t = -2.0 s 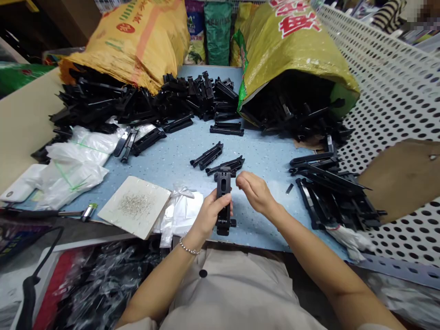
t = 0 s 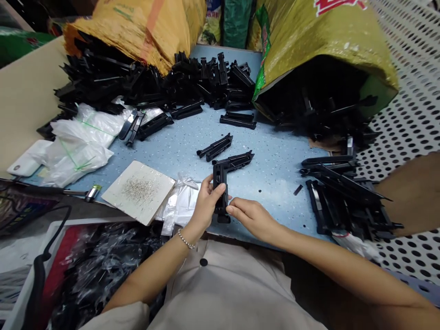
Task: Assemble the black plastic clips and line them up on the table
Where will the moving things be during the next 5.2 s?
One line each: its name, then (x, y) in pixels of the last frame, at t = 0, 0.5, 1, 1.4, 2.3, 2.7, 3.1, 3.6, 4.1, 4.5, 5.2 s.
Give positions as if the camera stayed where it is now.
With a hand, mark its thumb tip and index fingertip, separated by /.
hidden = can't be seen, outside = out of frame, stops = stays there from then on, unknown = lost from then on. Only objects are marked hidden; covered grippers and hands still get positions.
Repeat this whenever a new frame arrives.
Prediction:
black plastic clip: (221, 192) (249, 212) (247, 198) (247, 198) (247, 198) (247, 198) (247, 198) (246, 204) (267, 183) stops
black plastic clip: (237, 161) (230, 162) (225, 188) (215, 191) (218, 199) (218, 199) (220, 193) (224, 186) (243, 192) stops
black plastic clip: (215, 147) (215, 147) (215, 147) (215, 147) (215, 147) (215, 147) (215, 147) (215, 147) (210, 139) (201, 162) (214, 182)
left hand: (227, 186)/(219, 177) (243, 201)/(243, 191) (232, 183)/(231, 179) (223, 176)/(224, 182) (227, 179)/(230, 189) (225, 178)/(229, 185) (232, 176)/(228, 179) (229, 174)/(229, 169) (234, 184)/(227, 170) (207, 160)/(207, 158) (221, 168)/(225, 170)
right hand: (226, 211)/(234, 221) (239, 166)/(236, 154) (245, 174)/(240, 181) (231, 199)/(232, 205) (226, 224)/(231, 226) (228, 225)/(232, 221) (230, 216)/(232, 222) (249, 203)/(253, 211) (225, 147)/(220, 136) (219, 171)/(215, 171) (233, 178)/(235, 191)

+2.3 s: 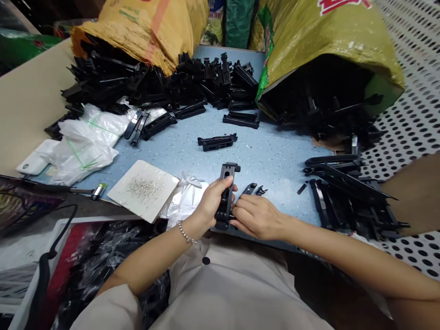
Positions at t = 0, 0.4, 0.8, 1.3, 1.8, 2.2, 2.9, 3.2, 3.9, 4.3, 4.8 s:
black plastic clip: (252, 193) (252, 193) (252, 193) (251, 203) (273, 181) stops
black plastic clip: (226, 195) (227, 194) (228, 189) (230, 185) (250, 190) stops
black plastic clip: (217, 141) (217, 141) (217, 141) (217, 141) (214, 134) (203, 152) (220, 177) (222, 178) (235, 197) (241, 196) (241, 196)
black plastic clip: (241, 119) (241, 119) (241, 119) (241, 119) (241, 119) (241, 119) (241, 119) (241, 119) (238, 116) (217, 160) (219, 185)
left hand: (232, 178)/(234, 188) (230, 177)/(233, 184) (236, 175)/(232, 178) (233, 173)/(233, 169) (238, 184)/(230, 170) (212, 160)/(211, 157) (225, 167)/(229, 170) (227, 177)/(213, 167) (232, 191)/(224, 176) (217, 158)/(205, 150) (223, 165)/(227, 164)
right hand: (231, 222)/(235, 225) (234, 224)/(237, 219) (235, 214)/(236, 221) (253, 202)/(257, 210) (228, 147)/(224, 136) (223, 170)/(219, 170) (238, 177)/(239, 190) (237, 196)/(241, 210) (246, 121)/(247, 111) (230, 158)/(226, 158) (228, 168)/(231, 167)

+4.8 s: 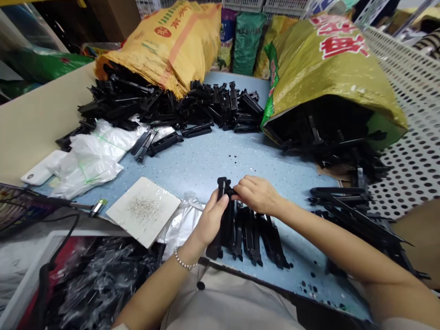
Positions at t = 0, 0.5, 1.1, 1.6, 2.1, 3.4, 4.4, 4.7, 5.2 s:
black plastic clip: (221, 215) (215, 215) (227, 228) (242, 220) stops
black plastic clip: hidden hidden (314, 128) (276, 142) (236, 208) (236, 225) (225, 219) (225, 218) (211, 208)
small clear plastic bag: hidden hidden hidden hidden hidden (192, 230) (183, 228) stops
left hand: (227, 196)/(231, 192) (216, 196)/(217, 194) (223, 209)/(217, 193) (234, 205)/(225, 187) (242, 208)/(228, 182) (230, 224)/(225, 208) (192, 239)/(190, 248) (193, 239)/(183, 252) (198, 244)/(187, 242)
right hand: (232, 198)/(234, 196) (227, 224)/(232, 225) (312, 137)/(323, 123) (274, 164)/(278, 148) (248, 183)/(247, 194) (242, 259)/(240, 232) (228, 239)/(222, 236) (228, 238)/(223, 236) (214, 221)/(209, 224)

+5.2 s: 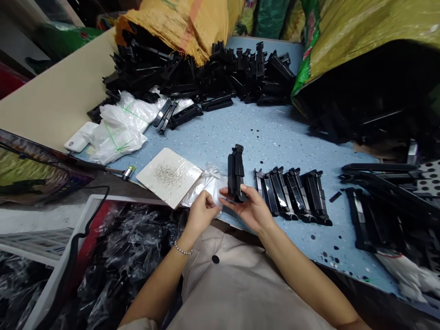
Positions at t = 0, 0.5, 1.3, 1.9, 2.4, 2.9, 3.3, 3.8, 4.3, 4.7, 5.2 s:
black plastic clip: (266, 192) (266, 192) (266, 192) (266, 192) (266, 192) (266, 192) (251, 194) (253, 176) (239, 178) (236, 218) (197, 219)
black plastic clip: (236, 173) (235, 175) (238, 177) (234, 205) (205, 208) hidden hidden hidden hidden hidden hidden
small clear plastic bag: (208, 187) (210, 193) (212, 193) (215, 193) (199, 206) hidden hidden hidden hidden hidden hidden
small clear plastic bag: hidden hidden hidden hidden hidden (213, 195) (212, 191) (214, 189) (215, 193) (216, 191) (196, 215)
left hand: (220, 208)/(210, 206) (206, 205)/(206, 199) (207, 207)/(218, 204) (207, 207)/(212, 183) (210, 246)/(222, 225) (121, 241)/(122, 243) (229, 208)/(224, 208) (228, 204)/(221, 208) (204, 204)/(210, 207) (205, 205)/(214, 183) (196, 242)/(205, 221)
right hand: (239, 186)/(234, 189) (238, 187)/(234, 190) (239, 189)/(235, 192) (245, 206)/(231, 220) (227, 241)/(216, 221) (255, 204)/(251, 201) (263, 204)/(261, 187) (252, 190)/(249, 194) (240, 189)/(239, 192) (250, 222)/(242, 233) (229, 233)/(220, 223)

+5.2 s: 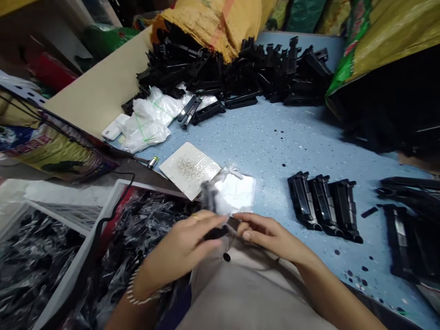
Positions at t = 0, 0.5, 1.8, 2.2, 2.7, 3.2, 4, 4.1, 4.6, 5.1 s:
black plastic clip: (324, 205) (324, 205) (324, 205) (324, 205) (324, 205) (324, 205) (324, 205) (324, 205) (299, 199) (301, 182)
black plastic clip: (303, 201) (303, 201) (271, 169) (280, 192) (244, 202) (255, 190) hidden hidden hidden hidden
small clear plastic bag: hidden (233, 192) (231, 191) (235, 191) (234, 192) (257, 187) hidden hidden hidden hidden
small clear plastic bag: hidden hidden hidden hidden hidden (228, 193) (228, 193) (228, 193) (235, 189) (239, 183)
right hand: (245, 231)/(236, 220) (288, 205)/(280, 199) (263, 187)/(256, 188) (269, 208)/(260, 211) (250, 212)/(248, 214) (256, 212)/(260, 198) (270, 211)/(263, 208) (299, 198)/(285, 192) (308, 199)/(300, 192) (282, 199)/(272, 199)

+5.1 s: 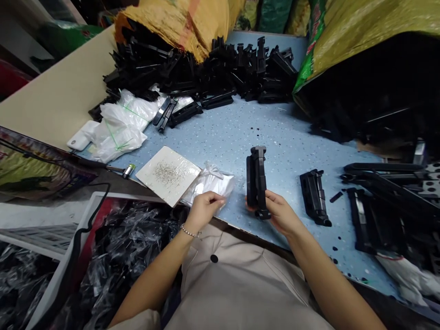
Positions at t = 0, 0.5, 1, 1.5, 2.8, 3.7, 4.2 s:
black plastic clip: (316, 197) (316, 197) (316, 197) (316, 197) (316, 197) (255, 187) (248, 177)
black plastic clip: (257, 182) (252, 172) (244, 176) (255, 197) hidden hidden hidden
small clear plastic bag: (213, 185) (213, 190) (213, 192) (218, 195) hidden hidden hidden
left hand: (224, 202)/(224, 205) (226, 204)/(224, 207) (217, 205)/(216, 205) (213, 200)/(218, 191) unknown
right hand: (259, 195)/(251, 196) (251, 187)/(245, 189) (242, 192)/(240, 194) (252, 211)/(240, 214) (302, 191)/(286, 184) (256, 197)/(250, 196) (248, 188)/(244, 191)

